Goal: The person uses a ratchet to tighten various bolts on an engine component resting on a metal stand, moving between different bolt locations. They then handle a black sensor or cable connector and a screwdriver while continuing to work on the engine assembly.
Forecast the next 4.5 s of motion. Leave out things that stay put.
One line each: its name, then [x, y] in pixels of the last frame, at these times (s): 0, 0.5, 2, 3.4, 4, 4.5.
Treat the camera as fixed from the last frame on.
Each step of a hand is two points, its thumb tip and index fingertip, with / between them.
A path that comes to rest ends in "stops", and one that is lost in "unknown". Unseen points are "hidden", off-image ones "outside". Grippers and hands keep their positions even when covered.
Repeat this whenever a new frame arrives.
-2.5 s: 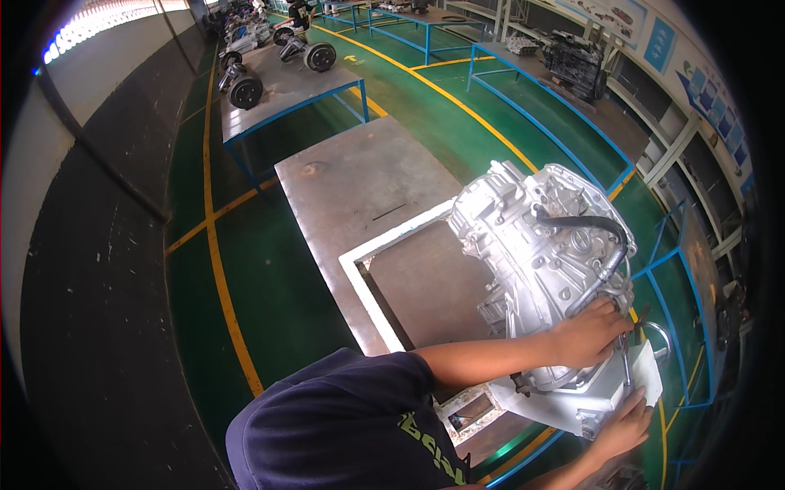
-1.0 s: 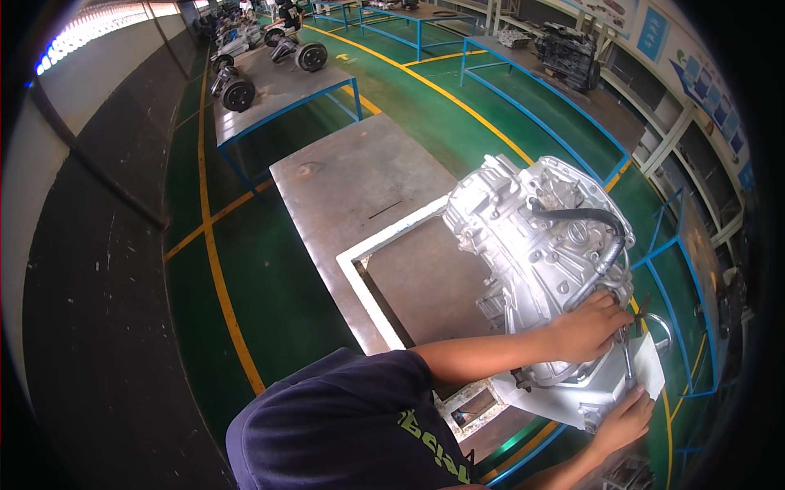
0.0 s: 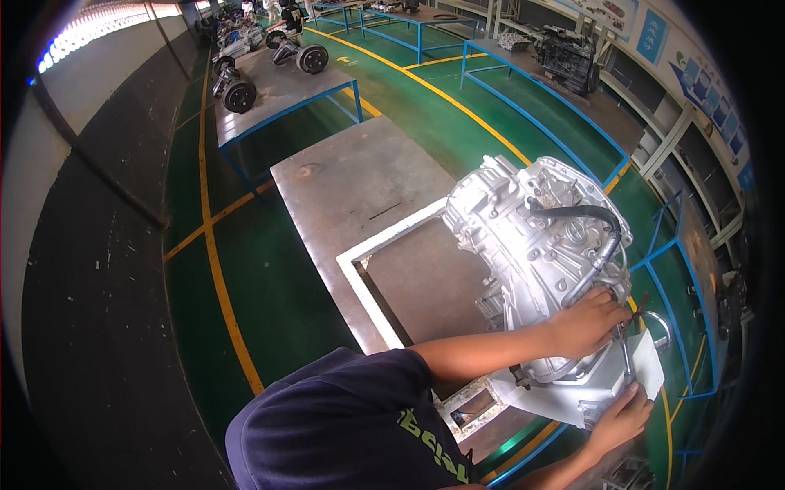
ratchet wrench with grey handle: [628, 365] [628, 364] [648, 318] [646, 319] [638, 342] [644, 325]
right hand: [636, 386]/[640, 389] [637, 387]/[642, 387] [651, 329]/[664, 313] [659, 329]/[669, 307] [662, 306]/[674, 320] [648, 305]/[659, 310]

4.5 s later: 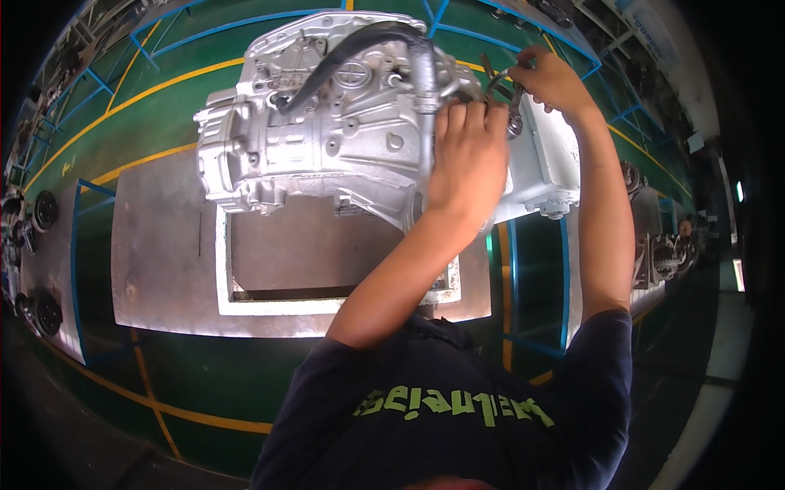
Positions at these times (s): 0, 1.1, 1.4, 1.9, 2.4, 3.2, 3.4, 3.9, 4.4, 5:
ratchet wrench with grey handle: [518, 91] [556, 175] [509, 217] [522, 113] [529, 192] [544, 200] [454, 208] [567, 203] [466, 201] [483, 206]
left hand: [501, 142]/[501, 110] [511, 143]/[518, 135] [486, 144]/[505, 122] [482, 142]/[492, 110] [459, 155]/[458, 104] [454, 154]/[438, 104] [464, 156]/[432, 98] [462, 122]/[439, 82] [466, 126]/[445, 95] [458, 124]/[441, 92]
right hand: [506, 71]/[519, 64] [557, 200]/[578, 195] [487, 281]/[524, 253] [574, 130]/[568, 117] [536, 237]/[548, 194] [529, 251]/[537, 226] [434, 299]/[451, 285] [561, 240]/[563, 217] [475, 324]/[483, 313] [495, 303]/[505, 292]

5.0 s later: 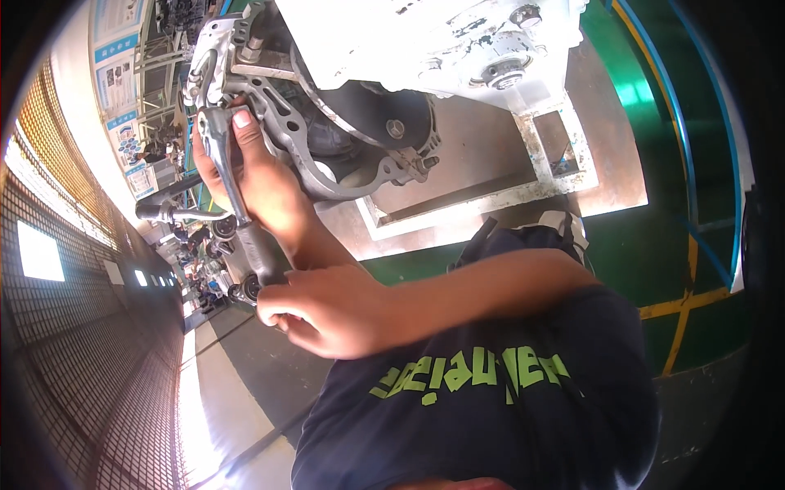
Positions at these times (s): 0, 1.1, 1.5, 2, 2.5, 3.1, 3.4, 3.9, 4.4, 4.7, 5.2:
ratchet wrench with grey handle: [244, 223] [243, 189] [280, 99] [290, 92] [304, 104] hidden hidden hidden hidden hidden hidden
left hand: [240, 115]/[211, 114] [244, 115]/[202, 118] [262, 104]/[218, 106] [272, 101]/[214, 106] [246, 100]/[182, 110] [266, 91]/[247, 89] [266, 99]/[252, 92] [259, 98]/[243, 93] [249, 98]/[240, 97] [242, 107]/[238, 94] [252, 99]/[235, 99]
right hand: [276, 314]/[261, 311] [288, 248]/[279, 212] [411, 81]/[365, 99] [382, 135]/[366, 67] [339, 145]/[344, 71] unknown

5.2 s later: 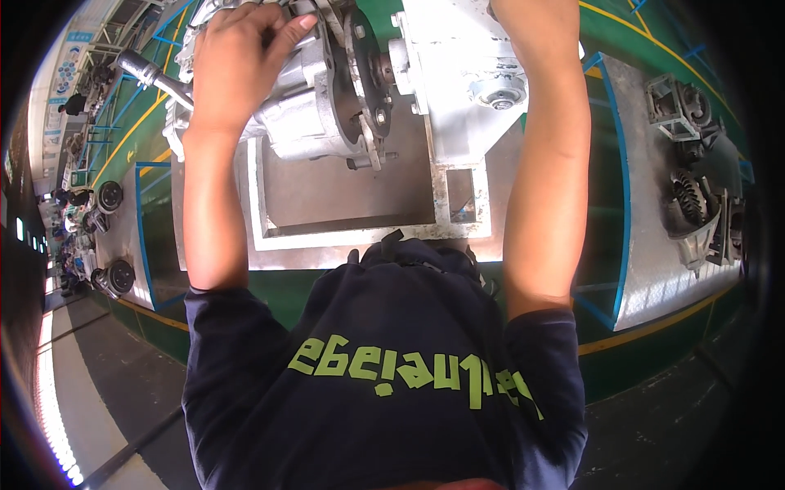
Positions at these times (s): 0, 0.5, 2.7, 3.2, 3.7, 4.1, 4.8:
left hand: [301, 29]/[280, 22] [313, 27]/[293, 29] [420, 224]/[419, 219] [437, 239]/[439, 234] [416, 230]/[415, 220] [272, 112]/[260, 87] [275, 59]/[281, 35]

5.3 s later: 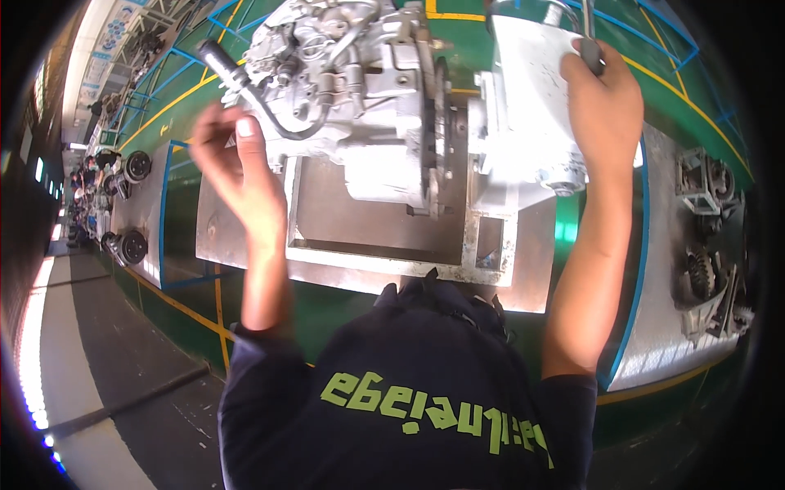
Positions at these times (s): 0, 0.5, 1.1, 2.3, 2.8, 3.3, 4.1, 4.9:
ratchet wrench with grey handle: [589, 43] [589, 37] [595, 38] [592, 49] [603, 81] [612, 117] [566, 45] [593, 71]
left hand: [251, 116]/[229, 100] [237, 86]/[273, 85] [239, 92]/[284, 91] [244, 108]/[291, 101] [425, 246]/[427, 245] [457, 280]/[456, 275] [369, 91]/[359, 82] [388, 88]/[383, 85]
right hand: [572, 59]/[585, 48] [573, 58]/[580, 52] [581, 63]/[585, 56] [584, 72]/[580, 58] unknown

